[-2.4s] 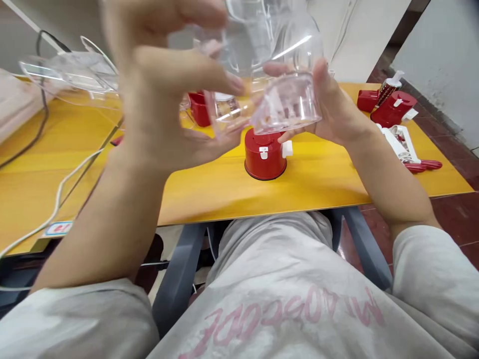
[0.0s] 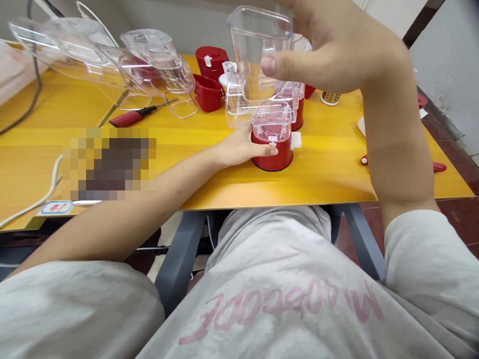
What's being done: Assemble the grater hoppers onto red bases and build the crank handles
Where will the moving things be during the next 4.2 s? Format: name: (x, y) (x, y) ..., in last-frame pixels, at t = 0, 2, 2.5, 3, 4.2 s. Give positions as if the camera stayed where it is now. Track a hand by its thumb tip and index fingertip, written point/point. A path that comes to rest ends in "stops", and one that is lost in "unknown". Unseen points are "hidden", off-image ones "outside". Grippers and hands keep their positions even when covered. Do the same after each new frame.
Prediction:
clear plastic hopper: (261, 72) (270, 94) (269, 92) (273, 78) (273, 79)
left hand: (282, 155)/(281, 127) (284, 155)/(282, 125) (271, 145)/(279, 114) (278, 144)/(277, 126) (278, 144)/(276, 124)
right hand: (260, 68)/outside (206, 51)/(241, 18) (238, 71)/(262, 5) outside/(318, 26) (285, 133)/(296, 146)

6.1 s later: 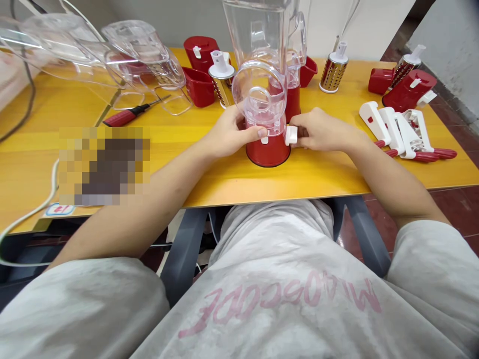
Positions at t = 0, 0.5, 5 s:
red grater base: (268, 145) (272, 145) (323, 103)
clear plastic hopper: (260, 66) (267, 69) (341, 39)
metal grater drum with white cap: (335, 70) (335, 70) (380, 78)
left hand: (270, 135)/(269, 117) (271, 143)/(269, 115) (276, 139)/(280, 131)
right hand: (291, 146)/(295, 137) (285, 148)/(282, 128) (363, 100)/(365, 94)

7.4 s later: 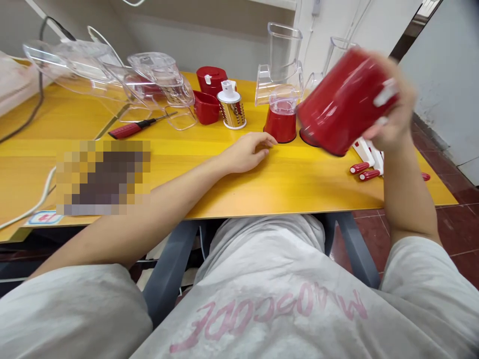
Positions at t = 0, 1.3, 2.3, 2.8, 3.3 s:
red grater base: (346, 102) (267, 159) (267, 158) (268, 159) (267, 152)
left hand: (269, 155)/(276, 148) (274, 174)/(278, 122) (272, 177)/(277, 121) (264, 184)/(275, 131) (266, 191)/(278, 132)
right hand: (318, 129)/(338, 55) (284, 167)/(284, 153) (280, 153)/(289, 159) (285, 170)/(285, 157) (287, 177)/(291, 158)

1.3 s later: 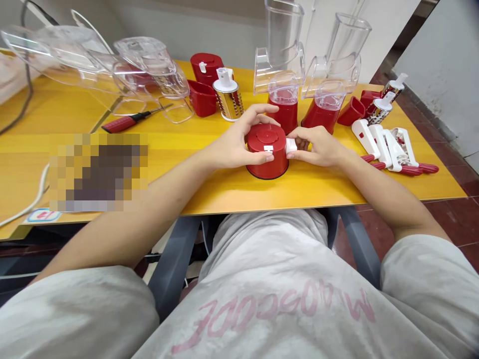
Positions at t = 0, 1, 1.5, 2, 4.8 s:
clear plastic hopper: (151, 68) (151, 68) (151, 68) (151, 68) (269, 80)
left hand: (275, 167)/(278, 113) (273, 171)/(277, 111) (265, 179)/(274, 123) (267, 185)/(278, 123) (246, 150)/(271, 99)
right hand: (285, 160)/(285, 146) (280, 146)/(290, 152) (286, 163)/(286, 150) (288, 170)/(293, 151) (280, 138)/(280, 73)

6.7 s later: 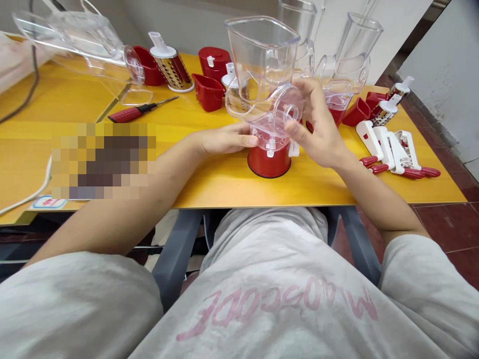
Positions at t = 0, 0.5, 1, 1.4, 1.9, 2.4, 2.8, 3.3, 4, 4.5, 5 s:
right hand: (274, 124)/(280, 73) (256, 60)/outside (274, 103)/(219, 11) (260, 105)/(228, 16) (264, 102)/(241, 18) (251, 91)/outside (295, 152)/(293, 136) (288, 160)/(292, 147) (291, 131)/(298, 160) (282, 159)/(293, 155) (288, 162)/(294, 149)

